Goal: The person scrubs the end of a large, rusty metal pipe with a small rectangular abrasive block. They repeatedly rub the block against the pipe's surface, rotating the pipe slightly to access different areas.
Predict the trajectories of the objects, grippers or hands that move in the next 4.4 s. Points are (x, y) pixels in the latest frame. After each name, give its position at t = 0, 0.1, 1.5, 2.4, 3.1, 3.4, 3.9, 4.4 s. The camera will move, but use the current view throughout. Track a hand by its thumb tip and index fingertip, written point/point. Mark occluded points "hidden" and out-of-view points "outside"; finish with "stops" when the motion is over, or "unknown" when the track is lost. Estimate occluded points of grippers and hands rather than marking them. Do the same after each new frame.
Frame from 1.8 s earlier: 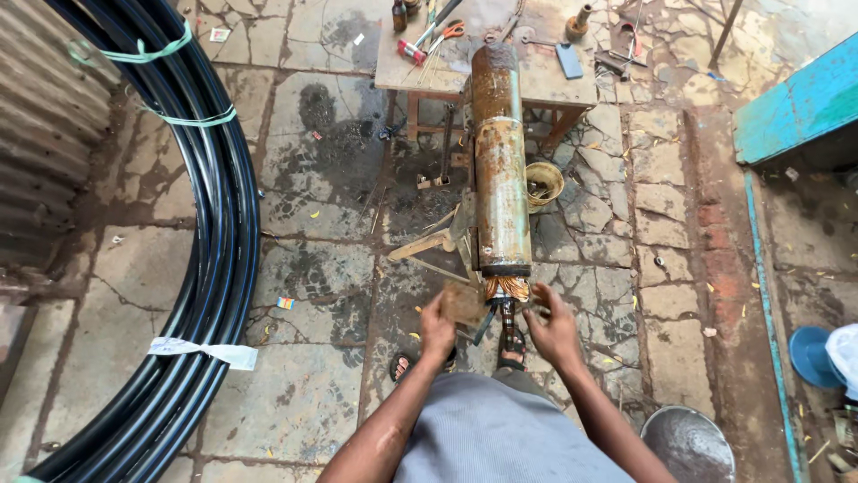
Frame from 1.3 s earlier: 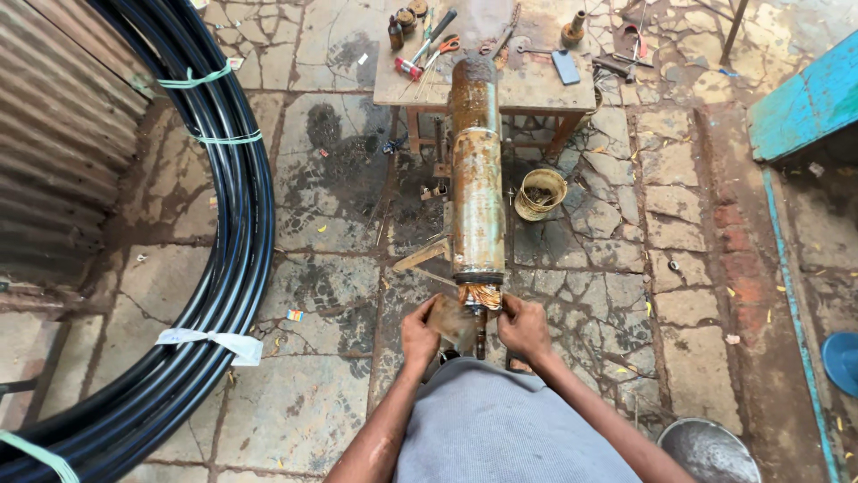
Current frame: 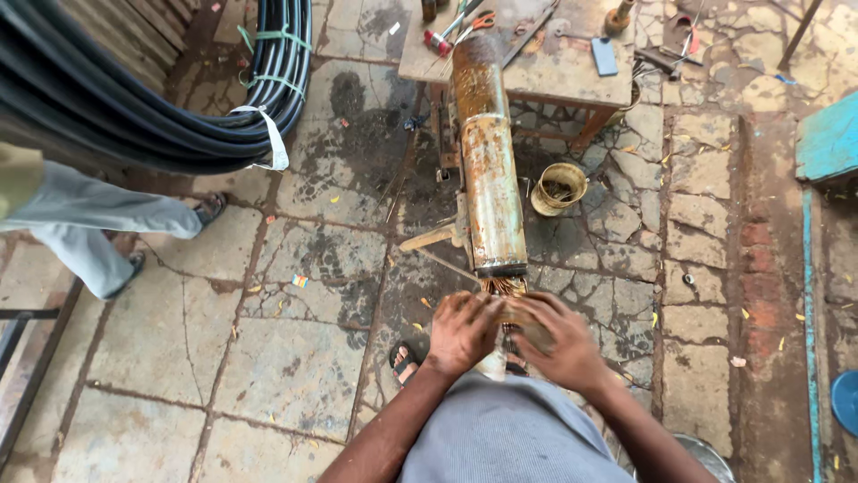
brown translucent rectangular sheet: (516, 317) (518, 305) (529, 289) (573, 302) (603, 344) (529, 347) (523, 315) (516, 296)
left hand: (493, 317)/(498, 298) (472, 317)/(478, 292) (521, 328)/(518, 291) (499, 324)/(486, 298) (551, 344)/(554, 335) (548, 332)/(556, 304) (523, 363)/(495, 311) (496, 329)/(482, 275)
right hand: (511, 346)/(512, 304) (561, 337)/(555, 308) (551, 314)/(549, 281) (588, 294)/(597, 270) (671, 307)/(680, 296) (567, 338)/(560, 317) (542, 312)/(541, 309) (549, 297)/(552, 288)

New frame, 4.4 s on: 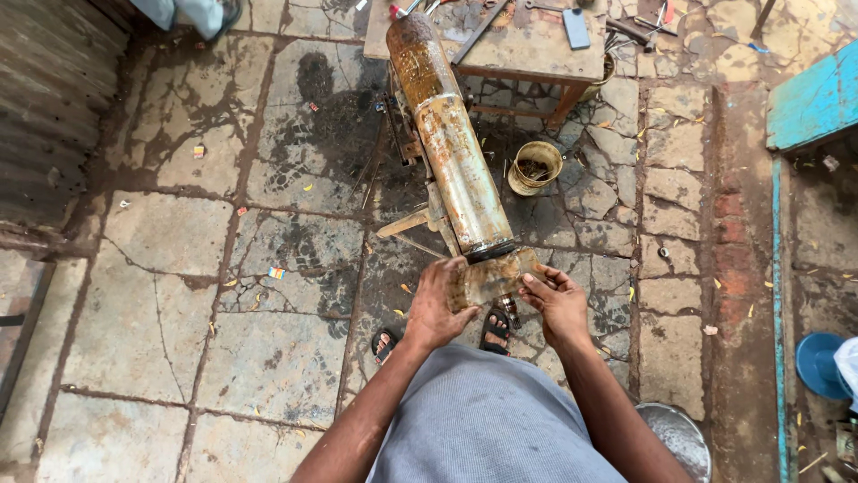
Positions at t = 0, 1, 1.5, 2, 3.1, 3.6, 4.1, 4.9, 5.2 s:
brown translucent rectangular sheet: (496, 279) (488, 270) (474, 277) (476, 282) (501, 281) (495, 283) (507, 281) (493, 284) (487, 280)
left hand: (477, 313)/(460, 260) (487, 299)/(493, 266) (494, 306)/(494, 267) (490, 307)/(491, 269) (502, 301)/(495, 269) (503, 298)/(497, 268) (514, 304)/(510, 271) (492, 311)/(482, 281) (476, 305)/(471, 284)
right hand: (530, 277)/(533, 268) (528, 287)/(523, 259) (527, 291)/(511, 260) (516, 301)/(506, 266) (529, 299)/(513, 268) (540, 297)/(524, 270) (540, 298)/(532, 267) (525, 304)/(523, 266) (521, 295)/(523, 260)

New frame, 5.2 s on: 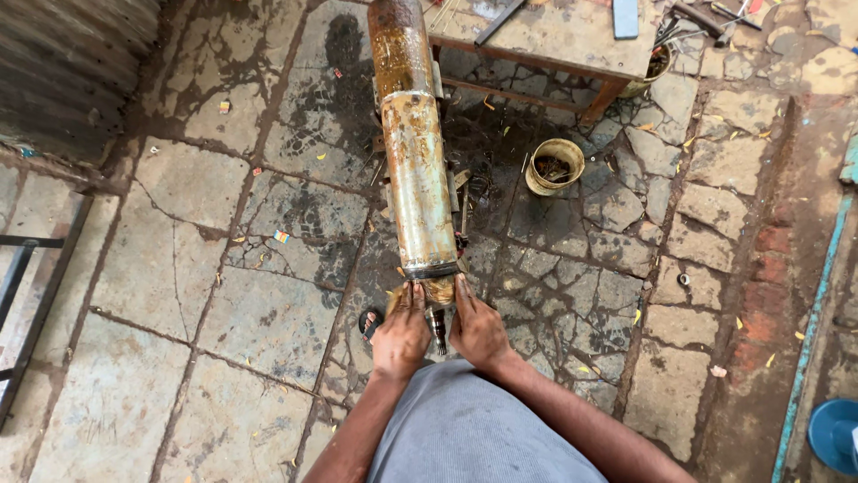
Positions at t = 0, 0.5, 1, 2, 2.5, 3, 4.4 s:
large rusty metal pipe: (412, 137) (412, 145) (418, 145) (427, 150) (427, 143) (429, 146) (395, 132)
brown translucent rectangular sheet: (429, 293) (435, 300) (434, 304) (434, 307) (443, 294) (473, 291) (439, 319)
left hand: (416, 315)/(415, 293) (416, 319)/(406, 291) (405, 326)/(407, 292) (417, 331)/(410, 290) (423, 317)/(416, 284) (380, 225)/(382, 213) (384, 16)/(364, 0)
right hand: (459, 315)/(466, 280) (460, 314)/(463, 298) (466, 315)/(464, 281) (449, 318)/(463, 279) (461, 310)/(466, 279) (472, 306)/(504, 308) (478, 295)/(478, 319)

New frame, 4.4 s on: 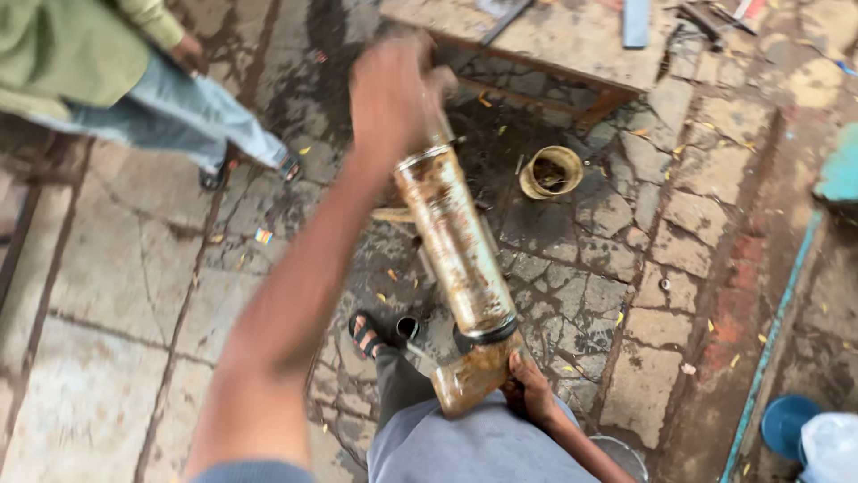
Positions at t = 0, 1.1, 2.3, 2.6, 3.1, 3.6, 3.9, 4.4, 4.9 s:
large rusty metal pipe: (442, 201) (462, 262) (447, 256) (447, 256) (463, 215) (428, 233) (419, 255) (410, 254) (402, 221)
brown translucent rectangular sheet: (475, 376) (471, 401) (474, 388) (481, 390) (521, 359) (543, 358) (548, 381) (501, 399) (469, 388)
left hand: (442, 84)/(420, 65) (470, 417)/(469, 385) (456, 402)/(455, 367) (469, 412)/(453, 373) (399, 291)/(401, 293) (325, 114)/(317, 127) (299, 136)/(292, 166) (335, 108)/(308, 118) (390, 276)/(387, 285)
right hand: (514, 353)/(514, 375) (497, 419)/(483, 397) (484, 417)/(473, 395) (487, 427)/(508, 405) (504, 373)/(537, 370) (517, 374)/(551, 357) (521, 399)/(556, 378) (517, 388)/(525, 406) (506, 363)/(503, 393)

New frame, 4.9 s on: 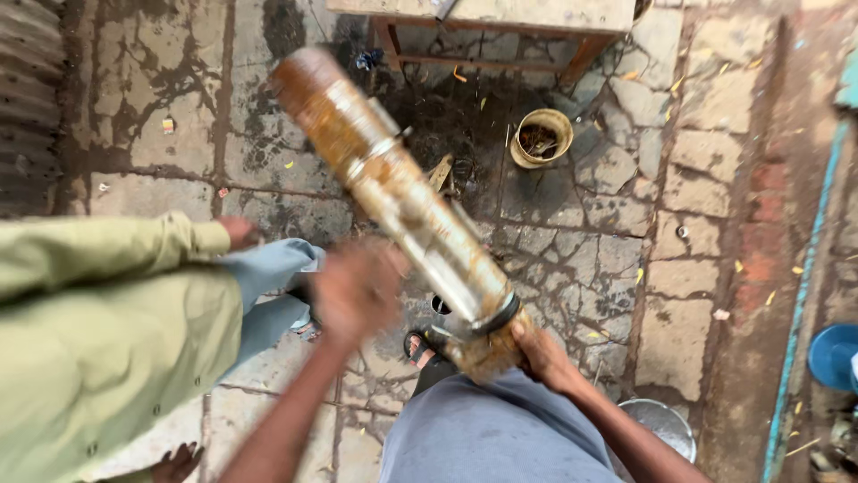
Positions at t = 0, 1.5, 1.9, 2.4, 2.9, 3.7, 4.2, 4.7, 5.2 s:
large rusty metal pipe: (395, 195) (424, 136) (419, 142) (439, 141) (439, 141) (433, 146) (438, 157) (432, 152) (443, 149)
brown translucent rectangular sheet: (485, 352) (506, 300) (500, 304) (518, 314) (504, 324) (498, 307) (500, 305) (494, 295) (500, 296)
left hand: (388, 254)/(386, 263) (506, 376)/(498, 399) (506, 367)/(483, 348) (506, 373)/(491, 333) (485, 318)/(489, 311) (480, 302)/(484, 304) (481, 307)/(483, 301) (479, 304)/(483, 290) (479, 293)/(478, 281)
right hand: (520, 324)/(519, 352) (533, 281)/(518, 289) (529, 288)/(525, 319) (527, 319)/(557, 287) (493, 337)/(533, 281) (482, 333)/(532, 287) (484, 329)/(537, 284) (479, 320)/(537, 278) (478, 318)/(539, 274)

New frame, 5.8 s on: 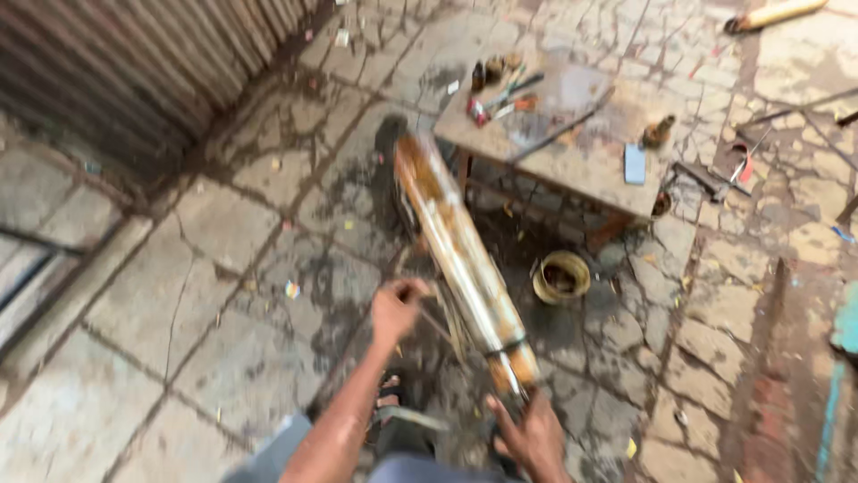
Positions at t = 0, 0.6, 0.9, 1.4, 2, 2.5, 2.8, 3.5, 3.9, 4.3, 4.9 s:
large rusty metal pipe: (463, 244) (479, 278) (469, 281) (438, 245) (452, 234) (472, 240) stops
brown translucent rectangular sheet: (513, 368) (539, 417) (531, 424) (480, 394) (473, 392) (461, 402) (454, 397) (459, 390) (458, 395) (452, 405) (469, 413)
left hand: (413, 286)/(416, 288) (409, 152)/(407, 153) (427, 150)/(423, 153) (433, 209)/(424, 205) (459, 437)/(460, 393) (443, 438)/(451, 399) (439, 441)/(440, 401) (442, 435)/(447, 397) (438, 440)/(440, 396) (445, 406)/(440, 396) (458, 446)/(444, 391)
right hand: (494, 402)/(528, 387) (539, 393)/(565, 397) (539, 406)/(556, 414) (509, 371)/(488, 396) (491, 391)/(486, 422) (474, 446)/(462, 404) (462, 451)/(455, 408) (459, 449)/(453, 405) (456, 445)/(451, 405) (463, 442)/(457, 410) (479, 436)/(478, 400)

